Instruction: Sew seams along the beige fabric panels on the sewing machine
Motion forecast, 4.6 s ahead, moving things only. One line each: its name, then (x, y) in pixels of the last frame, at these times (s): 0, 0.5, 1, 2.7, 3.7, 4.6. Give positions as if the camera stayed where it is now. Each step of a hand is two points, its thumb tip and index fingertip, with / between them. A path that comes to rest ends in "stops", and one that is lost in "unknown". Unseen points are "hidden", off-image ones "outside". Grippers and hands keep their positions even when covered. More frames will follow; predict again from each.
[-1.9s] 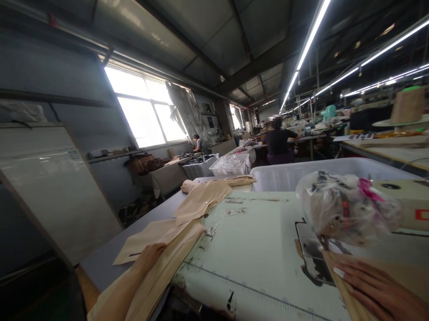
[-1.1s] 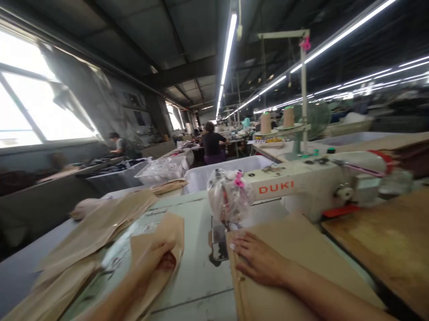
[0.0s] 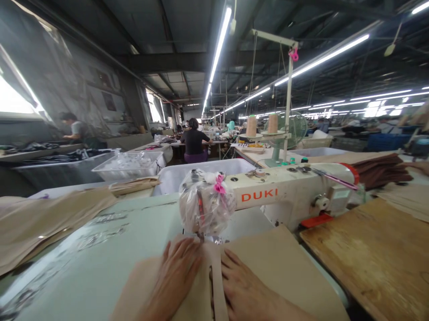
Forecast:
beige fabric panel with zipper: (271, 272) (271, 290) (269, 291) (258, 249) (279, 298) (269, 286)
plain beige fabric panel: (168, 285) (164, 307) (157, 318) (166, 260) outside outside
left hand: (198, 257)/(202, 247) (197, 275)/(199, 252) (199, 281)/(206, 259) (206, 281)/(205, 245) outside outside
right hand: (219, 302)/(203, 283) (215, 298)/(202, 277) (218, 298)/(202, 279) (215, 259)/(203, 245) outside outside

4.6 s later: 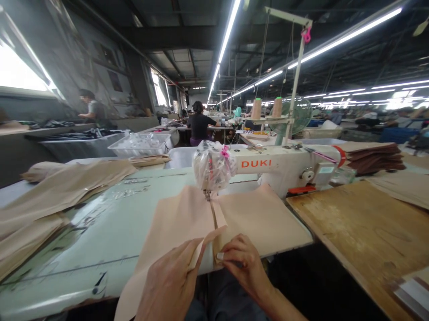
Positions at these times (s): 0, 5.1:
beige fabric panel with zipper: (255, 221) (245, 192)
plain beige fabric panel: (174, 236) (180, 202)
left hand: (197, 256)/(209, 240) (196, 225)/(213, 209)
right hand: (221, 260)/(219, 263) (218, 205)/(209, 205)

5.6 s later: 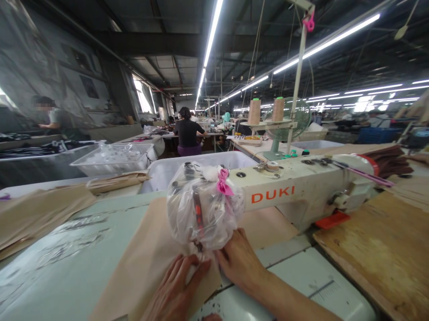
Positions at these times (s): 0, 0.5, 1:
left hand: (213, 317)/(208, 264) (211, 304)/(210, 259) (214, 302)/(211, 256)
right hand: (221, 249)/(213, 249) (217, 257)/(206, 260) (220, 253)/(209, 255)

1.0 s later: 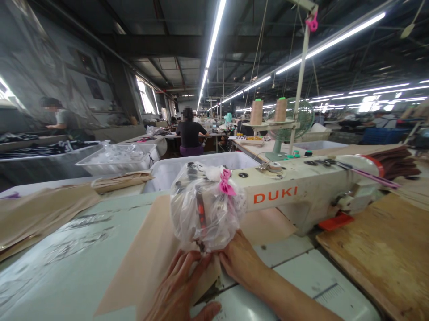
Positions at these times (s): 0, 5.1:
beige fabric panel with zipper: (258, 230) (250, 239)
left hand: (216, 302)/(213, 256) (192, 264)/(197, 257)

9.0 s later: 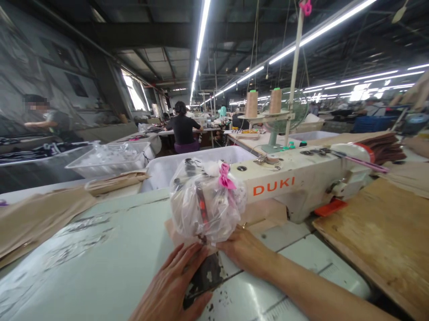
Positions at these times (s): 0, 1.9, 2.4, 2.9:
beige fabric panel with zipper: (245, 218) (275, 306) (280, 306) (281, 307)
right hand: (220, 249)/(213, 250) outside outside outside

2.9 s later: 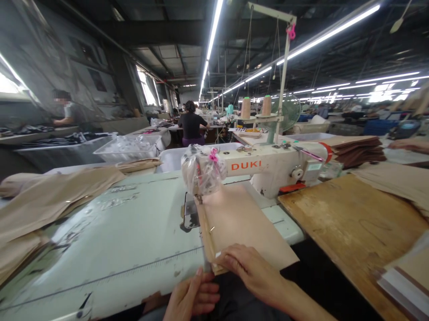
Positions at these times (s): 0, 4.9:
left hand: (201, 261)/(213, 276) (198, 244)/(207, 232)
right hand: (224, 257)/(218, 265) (206, 213)/(205, 208)

